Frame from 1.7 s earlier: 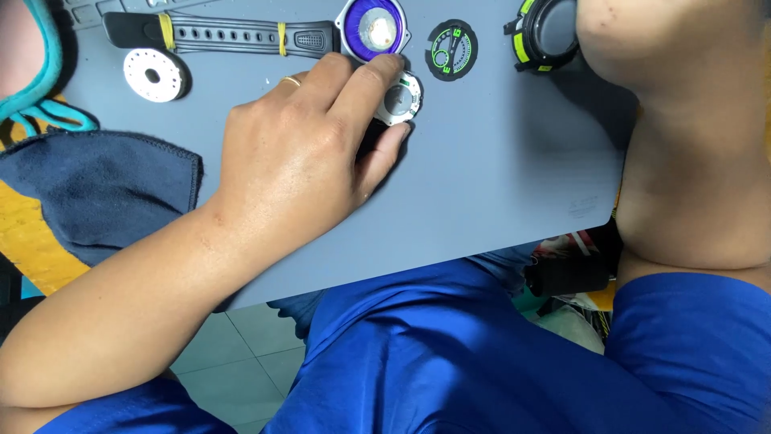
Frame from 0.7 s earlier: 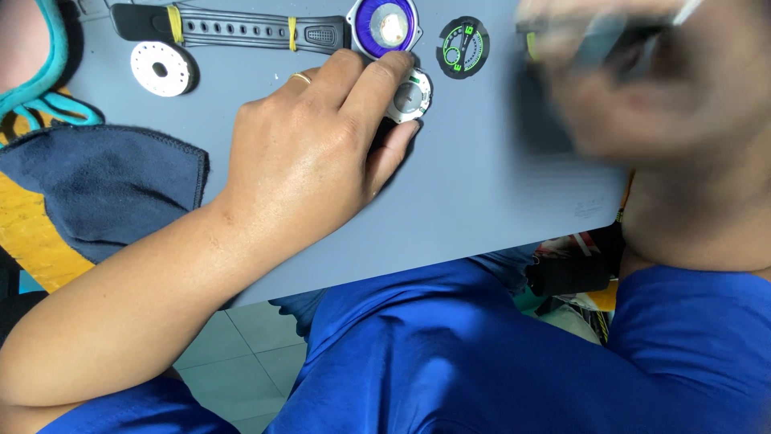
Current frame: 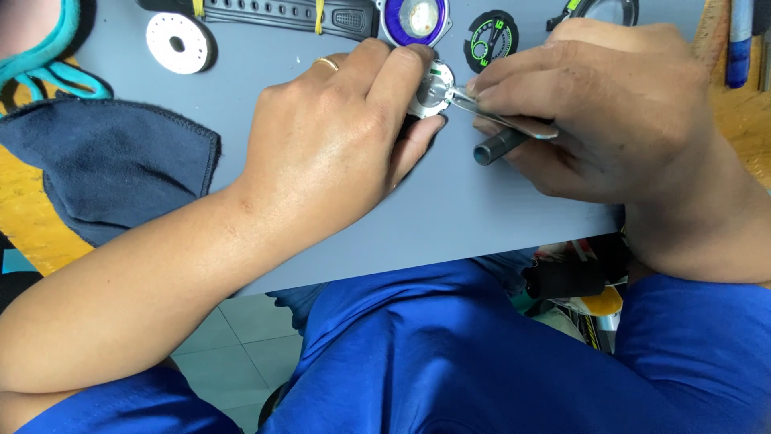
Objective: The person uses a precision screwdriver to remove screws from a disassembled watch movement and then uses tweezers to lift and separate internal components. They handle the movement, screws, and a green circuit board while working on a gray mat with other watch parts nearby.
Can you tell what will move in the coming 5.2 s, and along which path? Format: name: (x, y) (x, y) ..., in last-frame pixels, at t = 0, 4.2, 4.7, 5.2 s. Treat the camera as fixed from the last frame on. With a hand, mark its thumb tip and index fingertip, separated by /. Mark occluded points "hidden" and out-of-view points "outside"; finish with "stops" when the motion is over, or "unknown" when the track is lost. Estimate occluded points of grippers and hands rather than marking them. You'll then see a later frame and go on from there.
white round watch movement: (431, 90) (445, 89) (455, 93) (451, 127)
metal tweezers: (500, 117) hidden outside outside
dark gray precision screwdriver: (504, 143) hidden outside outside
left hand: (436, 106)/(412, 67) (445, 121)/(439, 38) (450, 120)/(447, 59) (448, 157)/(434, 100)
right hand: (498, 99)/(487, 100) outside/(732, 8) outside outside

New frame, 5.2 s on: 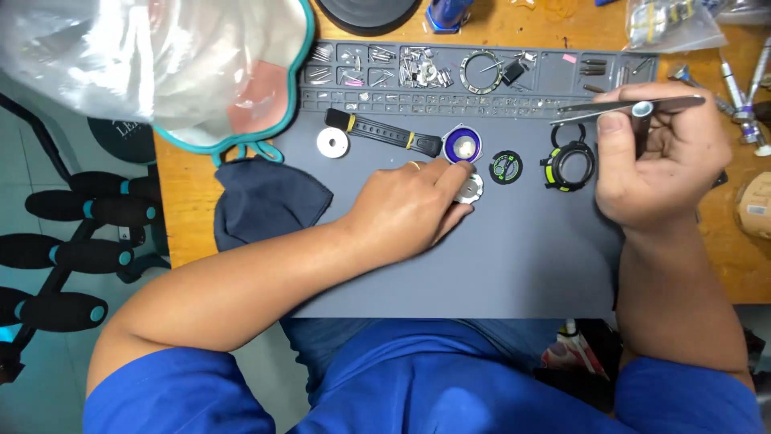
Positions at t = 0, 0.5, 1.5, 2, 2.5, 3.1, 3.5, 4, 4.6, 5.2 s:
white round watch movement: (469, 188) (463, 199) (472, 185) (473, 184) (475, 183) (475, 177) (476, 177) (476, 177) (477, 177) (486, 178)
metal tweezers: (629, 107) (606, 131) (507, 181) (509, 182) (510, 188) stops
dark gray precision screwdriver: (641, 122) (603, 158) (513, 207) (518, 205) (551, 198) (579, 194) (563, 201) (557, 201) (553, 206) (577, 191)
left hand: (466, 206)/(460, 172) (455, 218)/(455, 183) (458, 202)/(469, 166) (461, 203)/(469, 161) (465, 196)/(464, 168) (474, 188)/(462, 163) (465, 188)/(464, 160) (467, 184)/(465, 159) (469, 185)/(464, 160) (478, 189)/(464, 166)
right hand: (612, 109)/(622, 99) (583, 147)/(585, 135) (527, 204)/(510, 171) (529, 201)/(518, 183) (517, 177)/(533, 179) (601, 198)/(570, 182) (542, 208)/(533, 188) (540, 208)/(532, 189) (517, 216)/(542, 179) (570, 196)/(578, 174)

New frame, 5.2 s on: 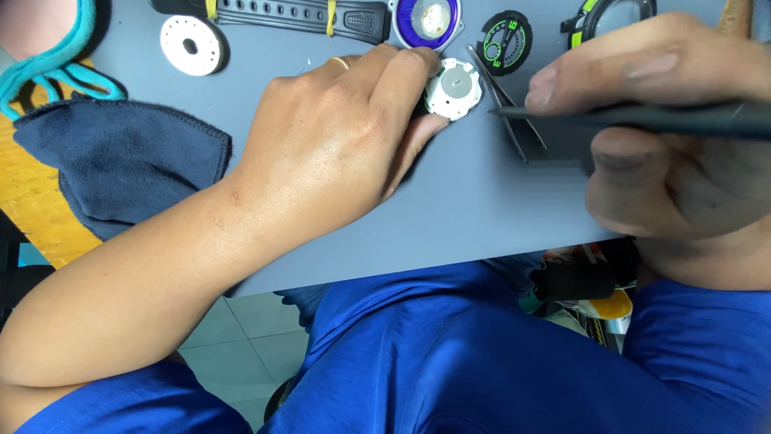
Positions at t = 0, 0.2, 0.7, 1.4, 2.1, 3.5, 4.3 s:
white round watch movement: (454, 88) (458, 84) (456, 75) (455, 74) (450, 73) (446, 87) (444, 101)
dark gray precision screwdriver: (638, 118) (640, 110) (632, 123) (614, 132) (602, 177) (580, 210) (608, 177)
left hand: (443, 110)/(413, 70) (441, 105)/(417, 71) (434, 99)/(416, 80) (430, 92)/(413, 80) (423, 93)/(406, 81) (433, 119)/(455, 51) (414, 132)/(452, 60)
right hand: (621, 128)/(647, 77) (693, 137)/(712, 69) (663, 155)/(713, 96) (634, 164)/(679, 113) (582, 208)/(609, 165) (557, 236)/(610, 222) (600, 211)/(670, 168)

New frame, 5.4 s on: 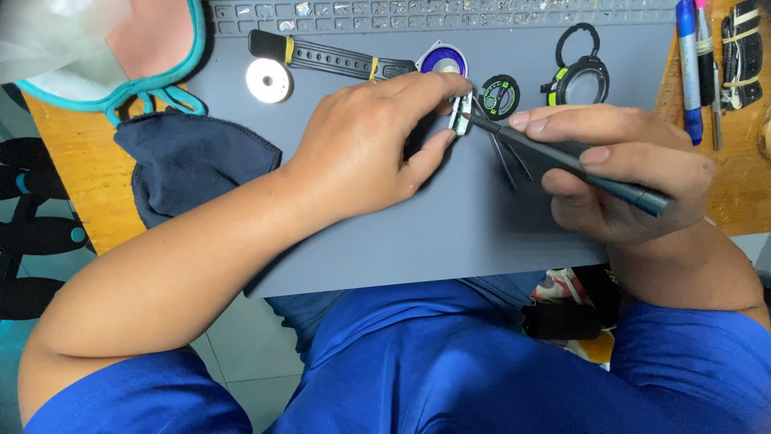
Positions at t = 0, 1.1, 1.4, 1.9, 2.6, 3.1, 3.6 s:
dark gray precision screwdriver: (566, 164) (531, 201) (557, 189) (594, 163) (604, 140) (622, 66) outside
left hand: (442, 132)/(466, 88) (453, 129)/(465, 87) (454, 130)/(464, 86) (446, 128)/(453, 83) (445, 118)/(461, 78) (450, 118)/(446, 114) (522, 189)/(546, 153)
right hand: (561, 182)/(592, 154) (524, 217)/(540, 210) (547, 211)/(575, 196) (563, 173)/(606, 151) (595, 143)/(612, 117) unknown

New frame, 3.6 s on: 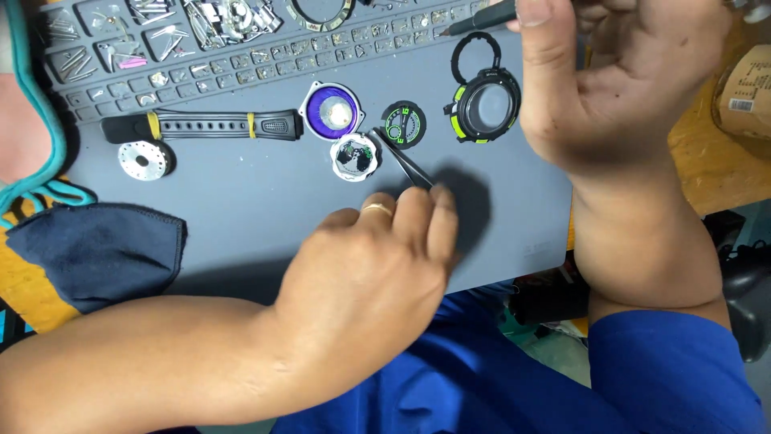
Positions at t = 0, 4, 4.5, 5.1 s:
dark gray precision screwdriver: (492, 17) (547, 25) (523, 26) (486, 32)
left hand: (411, 240)/(436, 194) (437, 205)/(421, 150) (426, 217)/(386, 225) (410, 231)/(367, 242)
right hand: outside/(560, 9) (538, 32)/(532, 24) (567, 22)/(530, 26) (501, 46)/outside

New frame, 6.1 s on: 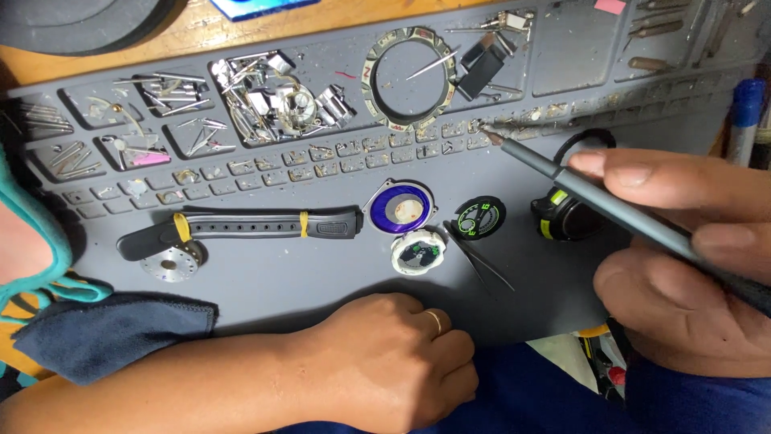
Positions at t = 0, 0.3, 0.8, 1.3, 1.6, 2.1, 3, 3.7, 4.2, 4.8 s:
dark gray precision screwdriver: (629, 215) (625, 226) (607, 231) (617, 231) (627, 224) (625, 212) (635, 188) (654, 178) (654, 175) (662, 162)
left hand: (477, 373)/(437, 378) (473, 365)/(433, 378) (495, 362)/(444, 351) (494, 286)/(455, 193) (499, 291)/(465, 171) (489, 283)/(454, 154) (486, 249)/(466, 173) (469, 227)/(464, 147) (470, 224)/(461, 151) (504, 344)/(519, 320)
right hand: (646, 251)/(717, 247) (651, 275)/(645, 220) (649, 278)/(659, 226) (616, 258)/(671, 240) (634, 242)/(678, 225) (660, 238)/(701, 212) (615, 241)/(644, 278) (718, 191)/(681, 157) (661, 239)/(706, 170) (738, 153)/(676, 141)

